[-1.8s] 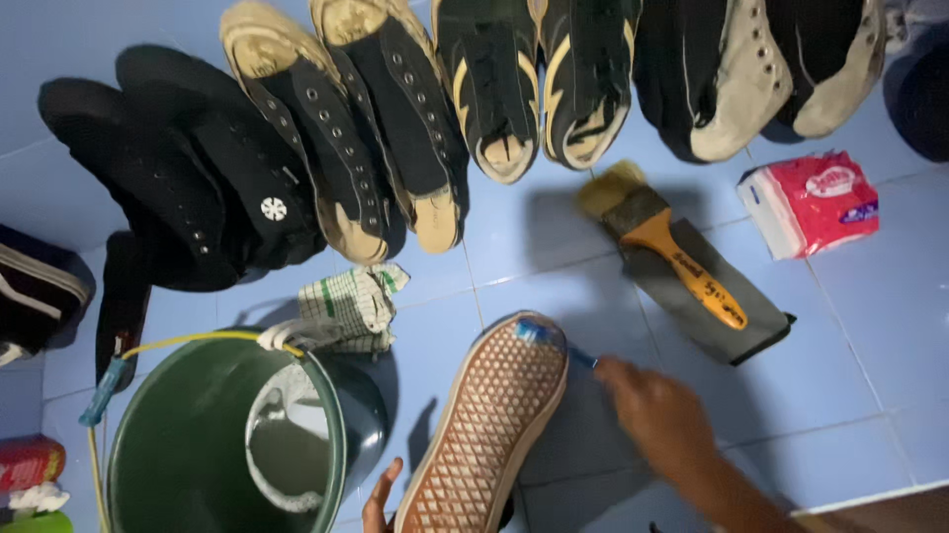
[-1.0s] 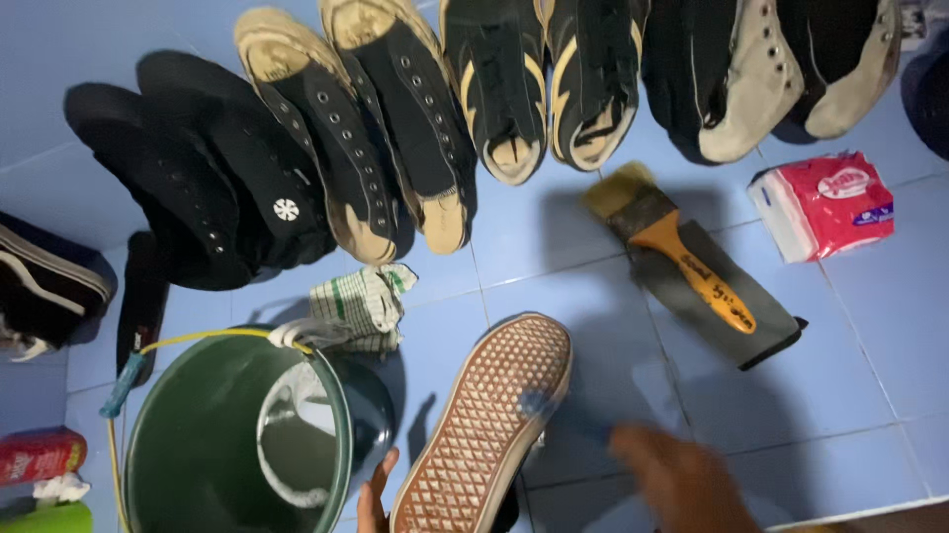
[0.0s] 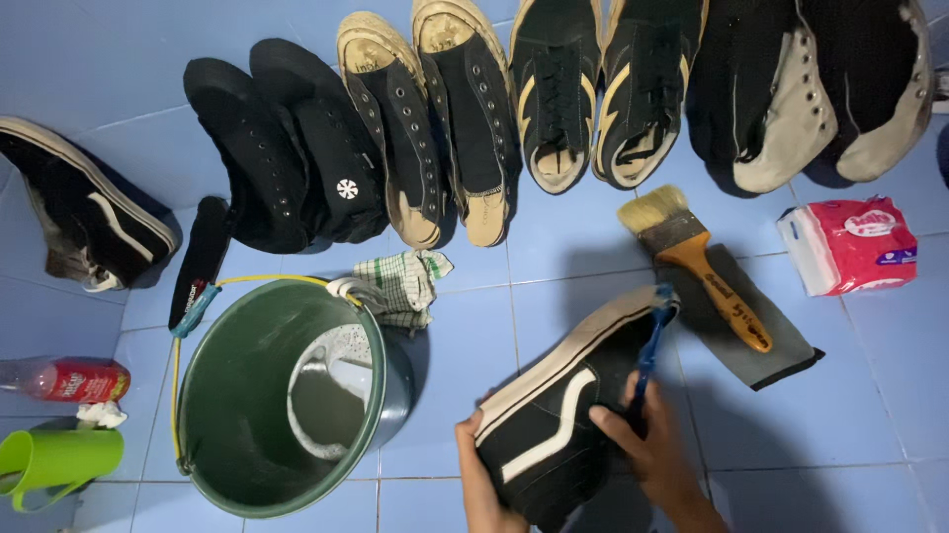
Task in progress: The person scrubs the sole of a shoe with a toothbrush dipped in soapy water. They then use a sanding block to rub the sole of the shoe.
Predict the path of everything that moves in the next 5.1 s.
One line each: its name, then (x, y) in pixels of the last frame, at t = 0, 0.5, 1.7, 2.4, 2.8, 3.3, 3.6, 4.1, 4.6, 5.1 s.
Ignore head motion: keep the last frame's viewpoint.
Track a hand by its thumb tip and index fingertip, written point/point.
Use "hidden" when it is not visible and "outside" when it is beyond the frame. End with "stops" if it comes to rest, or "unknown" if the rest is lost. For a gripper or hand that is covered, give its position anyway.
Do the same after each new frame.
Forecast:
black high-top sneaker with white stripe and brown waffle sole: (564, 415) (581, 397) (554, 381) stops
blue toothbrush: (648, 355) (568, 298) (506, 290) (428, 377) (392, 417) (359, 393) (365, 398) stops
left hand: (481, 416)/(507, 400) (529, 489)/(498, 430) outside (262, 512)/(259, 491) (255, 517)/(260, 494) outside outside (469, 428)/(437, 412) (491, 405)/(485, 367) (562, 313)/(562, 297)
right hand: (602, 417)/(624, 404) (560, 378)/(568, 365) (491, 342)/(502, 317) (373, 406)/(372, 414) (344, 427)/(349, 408) (322, 420)/(320, 394) (418, 384)/(460, 410) (644, 414)/(668, 378) (615, 412)/(642, 395) (717, 308)/(743, 265)

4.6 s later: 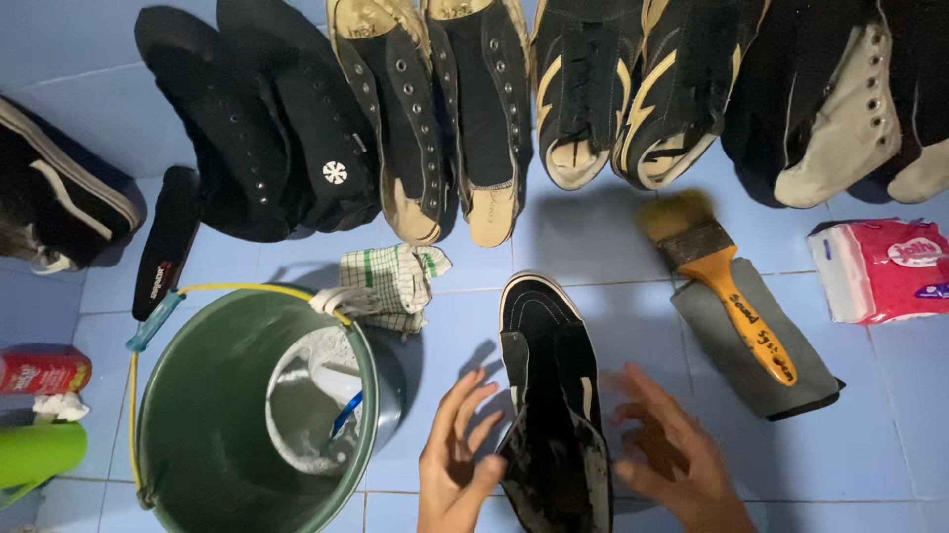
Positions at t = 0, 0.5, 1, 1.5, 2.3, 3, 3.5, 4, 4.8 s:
black high-top sneaker with white stripe and brown waffle sole: (553, 407) (553, 407) (553, 407) (553, 407) (553, 407) (565, 405) (563, 412) (567, 425) (528, 431)
wide paintbrush with orange handle: (715, 277) (716, 271) (684, 290) (712, 287) (765, 294) stops
grey flexible sanding pad: (753, 343) (753, 343) (667, 351) (656, 378) (644, 344) (607, 303) (594, 305) (565, 289) (525, 287)
left hand: (493, 453)/(484, 399) (578, 351)/(577, 330) (673, 308)/(661, 278) (653, 325)/(642, 306) (668, 310)/(631, 296) (552, 329)/(525, 315) (529, 340)/(525, 321) (547, 340)/(553, 324) (518, 335)/(518, 317)
right hand: (624, 450)/(653, 431) (743, 341)/(776, 295) (709, 358)/(735, 328) (727, 361)/(754, 320) (646, 372)/(695, 302) (617, 306)/(613, 282) (614, 310)/(591, 307) (580, 296)/(563, 306) (563, 290)/(534, 291)

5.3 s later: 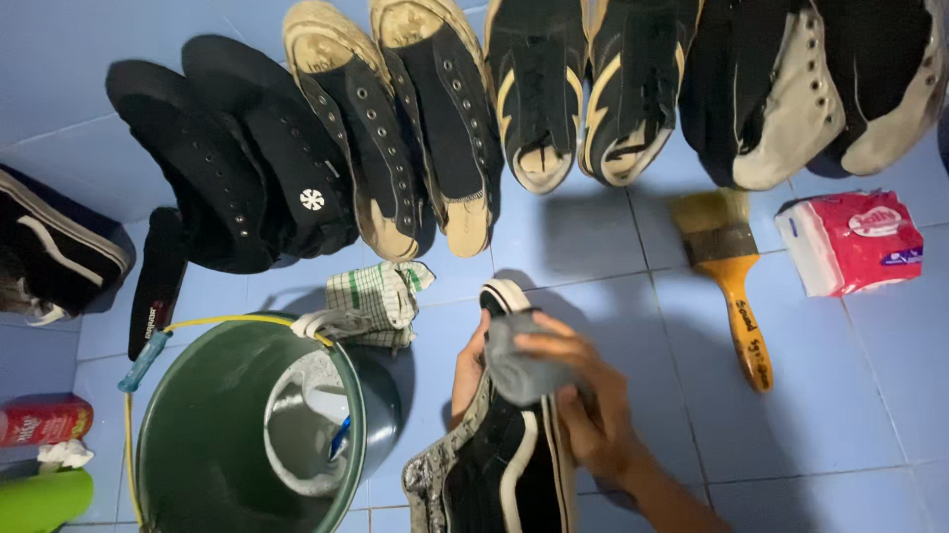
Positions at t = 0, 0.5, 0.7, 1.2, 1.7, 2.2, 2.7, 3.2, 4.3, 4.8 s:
black high-top sneaker with white stripe and brown waffle sole: (501, 437) (478, 417) (500, 430) (505, 445) (477, 437) (484, 446) (519, 447) (487, 423) (522, 399) (542, 431)
grey flexible sanding pad: (523, 360) (643, 468) (623, 321) (515, 349) (584, 474) (506, 385) (525, 299) (575, 452) (503, 484) (488, 446)
left hand: (492, 342)/(505, 322) (447, 327)/(443, 304) (473, 338)/(468, 323) (478, 349)/(482, 332) (457, 348)/(456, 325) (472, 363)/(465, 334) (482, 362)/(474, 342) (422, 343)/(418, 334) (471, 396)/(542, 439) (468, 391)/(519, 410)
right hand: (568, 396)/(524, 358) (629, 474)/(634, 472) (676, 336)/(661, 314) (542, 377)/(515, 348) (625, 459)/(599, 455) (548, 419)/(514, 398) (569, 320)/(549, 304) (623, 437)/(580, 424) outside/(479, 488) (514, 472)/(476, 450)

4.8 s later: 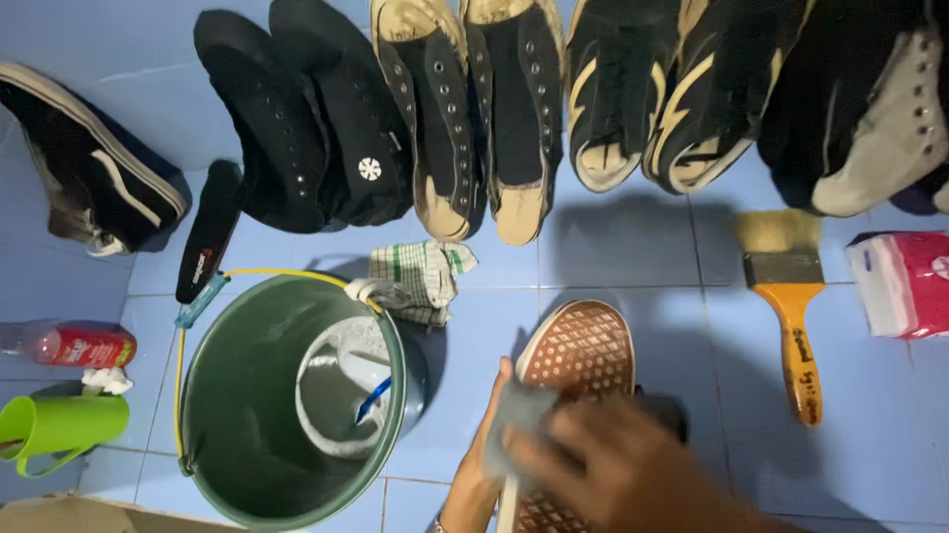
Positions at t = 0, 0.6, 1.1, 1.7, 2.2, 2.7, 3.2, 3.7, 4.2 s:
black high-top sneaker with white stripe and brown waffle sole: (571, 422) (544, 434) (537, 444) (530, 444) (530, 438) (540, 442) (542, 436) (544, 458) (549, 450)
grey flexible sanding pad: (531, 426) (591, 335) (525, 390) (537, 362) (536, 382) (549, 343) (546, 404) (601, 354) (564, 514)
left hand: (504, 371)/(553, 397) (492, 380)/(547, 379) (479, 394)/(527, 377) (514, 429)/(534, 373) (522, 428)/(524, 370) (527, 443)/(542, 408) (519, 456)/(530, 427) (515, 470)/(527, 403) (518, 476)/(555, 460)
right hand: (555, 456)/(520, 428) (584, 355)/(577, 317) (545, 424)/(530, 373) (573, 400)/(514, 353) (558, 424)/(518, 412) (572, 368)/(531, 335) (546, 431)/(521, 425) (574, 411)/(569, 370) (516, 512)/(512, 507)

